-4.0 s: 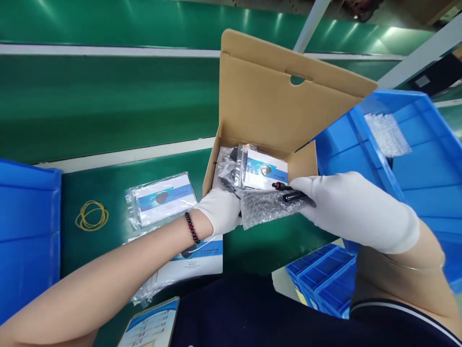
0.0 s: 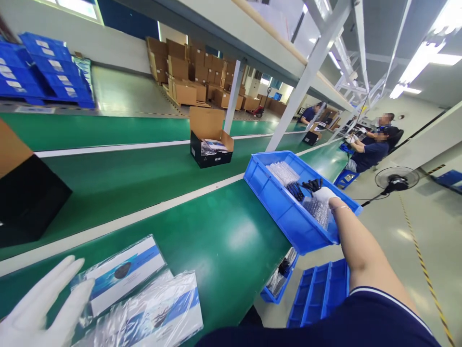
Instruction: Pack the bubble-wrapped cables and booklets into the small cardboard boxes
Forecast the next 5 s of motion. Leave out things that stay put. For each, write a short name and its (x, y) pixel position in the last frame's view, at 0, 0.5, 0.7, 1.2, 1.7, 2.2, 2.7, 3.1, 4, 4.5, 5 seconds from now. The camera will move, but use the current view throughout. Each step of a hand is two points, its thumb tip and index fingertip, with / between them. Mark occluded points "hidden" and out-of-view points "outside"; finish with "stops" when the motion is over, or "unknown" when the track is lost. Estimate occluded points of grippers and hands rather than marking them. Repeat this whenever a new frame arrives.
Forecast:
small cardboard box: (25, 188) (25, 188) (25, 188) (25, 188) (25, 188) (25, 188) (25, 188) (145, 158) (183, 180) (178, 179) (175, 183)
bunch of bubble-wrapped cables: hidden (303, 163) (248, 166) (235, 208) (249, 210) stops
bubble-wrapped cable: hidden hidden hidden hidden (191, 226) (176, 234) (140, 286) (222, 201) (196, 215) (177, 221) (174, 223)

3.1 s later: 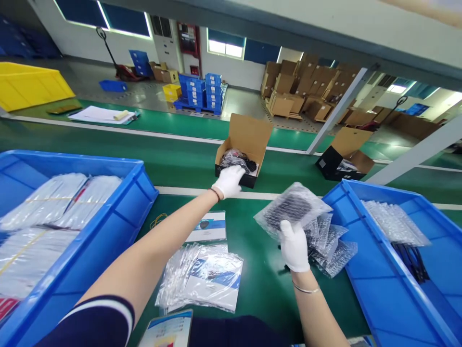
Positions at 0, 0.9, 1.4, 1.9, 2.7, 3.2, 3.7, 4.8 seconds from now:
small cardboard box: (243, 152) (263, 177) (262, 175) (258, 178) (254, 185) (257, 189) (246, 155) (292, 169)
bubble-wrapped cable: (292, 212) (263, 212) (246, 208) (243, 209) (249, 206) (249, 206) hidden hidden
bagged blue and white booklet: (206, 227) (206, 227) (206, 227) (206, 227) (237, 210) (267, 195) (255, 170) (255, 170)
left hand: (241, 191)/(245, 177) (242, 225)/(245, 216) (244, 235)/(243, 226) (238, 224)/(235, 223) unknown
right hand: (281, 219)/(279, 213) (279, 218)/(279, 212) (261, 219)/(261, 216) (256, 212)/(262, 213) (227, 227)/(241, 196) (270, 197)/(275, 183) (247, 184)/(249, 169) (240, 223)/(245, 203)

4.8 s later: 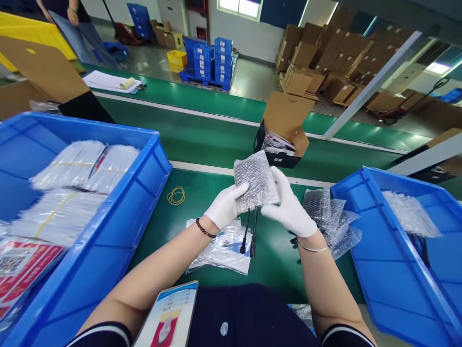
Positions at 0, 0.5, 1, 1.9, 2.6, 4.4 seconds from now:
bubble-wrapped cable: (256, 182) (260, 181) (271, 188) (289, 199) (284, 185) (179, 100)
bagged blue and white booklet: hidden hidden hidden (228, 229) (249, 192) (181, 126)
left hand: (253, 183)/(257, 182) (259, 195)/(258, 188) unknown
right hand: (259, 198)/(264, 179) (264, 192)/(273, 200) (262, 214)/(254, 197) (283, 212)/(273, 205) (276, 197)/(271, 193) (187, 114)/(195, 112)

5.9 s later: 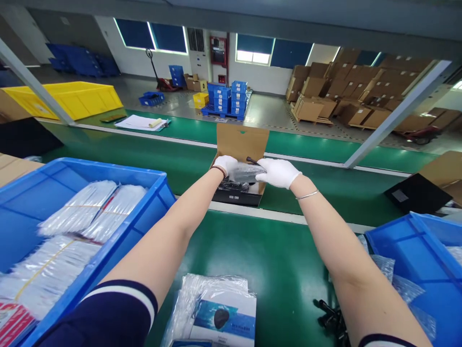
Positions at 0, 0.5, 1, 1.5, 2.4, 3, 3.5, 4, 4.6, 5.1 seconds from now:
small cardboard box: (241, 166) (253, 166) (266, 169) (279, 169) (292, 171) (322, 178) (316, 178) (331, 208) stops
bubble-wrapped cable: (245, 173) (250, 174) (259, 182) (270, 183) (273, 183) (292, 187) (302, 190) hidden hidden hidden
bagged blue and white booklet: (222, 317) (222, 317) (222, 317) (222, 317) (222, 317) (222, 317) (222, 317) (222, 317) (250, 289) (247, 266)
left hand: (236, 167)/(236, 164) (246, 193)/(246, 190) (253, 215)/(256, 200) (265, 215)/(269, 202) (281, 204)/(283, 198) (293, 217)/(298, 207) (247, 252)/(249, 235) (215, 249)/(217, 234) (240, 298)/(246, 290) (252, 276)/(253, 255)
right hand: (257, 175)/(258, 169) (263, 175)/(265, 170) (282, 190)/(277, 184) (293, 192)/(289, 185) (283, 202)/(282, 195) unknown

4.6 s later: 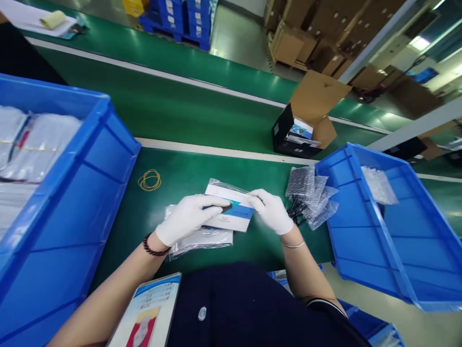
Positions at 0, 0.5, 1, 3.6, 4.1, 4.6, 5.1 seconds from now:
small cardboard box: (20, 56) (20, 56) (20, 56) (20, 56) (20, 56) (125, 31) (171, 64)
bagged blue and white booklet: (228, 205) (225, 186) (248, 209) (100, 13) (158, 69) (174, 86) (174, 86)
bubble-wrapped cable: hidden (303, 186) (241, 177) hidden hidden (237, 79) (176, 99)
left hand: (221, 207)/(225, 204) (230, 190)/(229, 180) (249, 190)/(252, 185) (80, 19)/outside (142, 71)/(137, 56) (171, 95)/(168, 95) (189, 141)/(187, 125)
right hand: (255, 197)/(251, 195) (308, 177)/(303, 176) (251, 185)/(251, 184) unknown

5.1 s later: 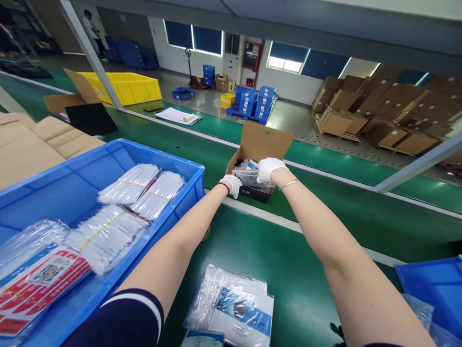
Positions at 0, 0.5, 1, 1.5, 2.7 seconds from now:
small cardboard box: (258, 162) (271, 166) (287, 177) (306, 190) (306, 190)
bubble-wrapped cable: (249, 175) (257, 178) (273, 189) (291, 202) (291, 202)
bagged blue and white booklet: (242, 309) (242, 309) (242, 309) (276, 307) (307, 320)
left hand: (242, 199)/(243, 184) (251, 194)/(257, 186) (263, 199)/(270, 188) (265, 245)/(265, 227) (301, 289)/(299, 271)
right hand: (260, 180)/(259, 172) (267, 193)/(264, 186) (280, 202)/(279, 194) (291, 297)/(292, 288) (305, 283)/(303, 274)

